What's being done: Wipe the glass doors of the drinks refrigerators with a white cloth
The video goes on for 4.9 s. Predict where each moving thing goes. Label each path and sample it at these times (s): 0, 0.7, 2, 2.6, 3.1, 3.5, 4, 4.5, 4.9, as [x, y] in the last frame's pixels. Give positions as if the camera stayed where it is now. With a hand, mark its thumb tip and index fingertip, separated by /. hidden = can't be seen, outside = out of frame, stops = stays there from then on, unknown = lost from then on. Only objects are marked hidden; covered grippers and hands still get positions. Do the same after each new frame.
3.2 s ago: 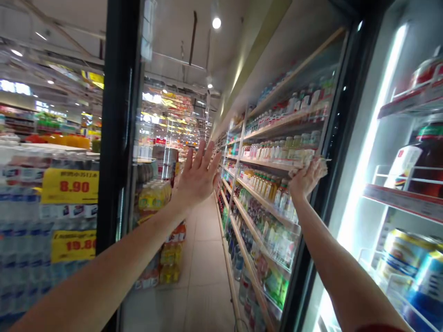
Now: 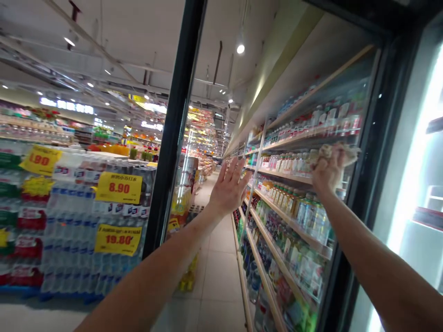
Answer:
white cloth: [334, 157] [275, 160] [251, 140] [245, 149] [249, 168] [223, 140] [241, 158] [245, 167] [224, 136]
left hand: [245, 187]/[251, 172] [244, 187]/[250, 173] [252, 163]/[260, 149] [248, 172]/[256, 157] [245, 183]/[258, 175] [231, 160]/[239, 147] [241, 178]/[253, 167] [240, 184]/[253, 175] [234, 154]/[239, 139]
right hand: [321, 159]/[329, 142] [269, 180]/[266, 162] [283, 165]/[285, 149] [280, 166]/[285, 149] [279, 167]/[288, 147] [279, 167]/[285, 148] stops

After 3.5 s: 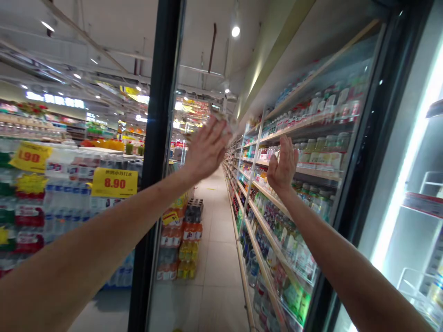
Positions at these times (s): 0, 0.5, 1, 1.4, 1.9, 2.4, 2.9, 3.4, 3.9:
white cloth: [213, 129] [232, 147] [237, 158] [214, 124] [222, 128] [230, 137] [237, 150] [241, 174] [243, 168]
left hand: [223, 150]/[230, 136] [234, 168]/[246, 157] [232, 175]/[246, 165] [225, 144]/[231, 128] [229, 149]/[237, 132] [231, 158]/[240, 140] [232, 168]/[244, 154] [232, 183]/[247, 173] [229, 180]/[246, 169]

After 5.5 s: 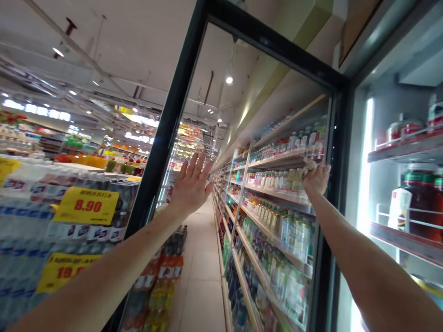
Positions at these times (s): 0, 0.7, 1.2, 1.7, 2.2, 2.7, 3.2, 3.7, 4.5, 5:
white cloth: hidden [297, 171] [311, 189] [316, 200] [311, 197] [315, 202] [315, 209] [304, 205] [261, 214] [256, 206]
left hand: [212, 183]/[212, 163] [209, 184]/[212, 165] [207, 186]/[211, 169] [206, 187]/[209, 171] [207, 195]/[208, 176] stops

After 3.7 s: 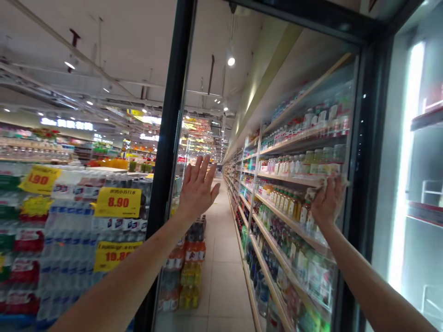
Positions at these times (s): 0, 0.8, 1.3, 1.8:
white cloth: [327, 187] [277, 199] [271, 192] [259, 183]
left hand: [217, 183]/[216, 164] [217, 183]/[216, 164] [216, 183]/[216, 164] [227, 189]/[225, 169]
right hand: [311, 192]/[320, 176] [281, 206]/[281, 189] [274, 201]/[273, 184] [263, 192]/[262, 174]

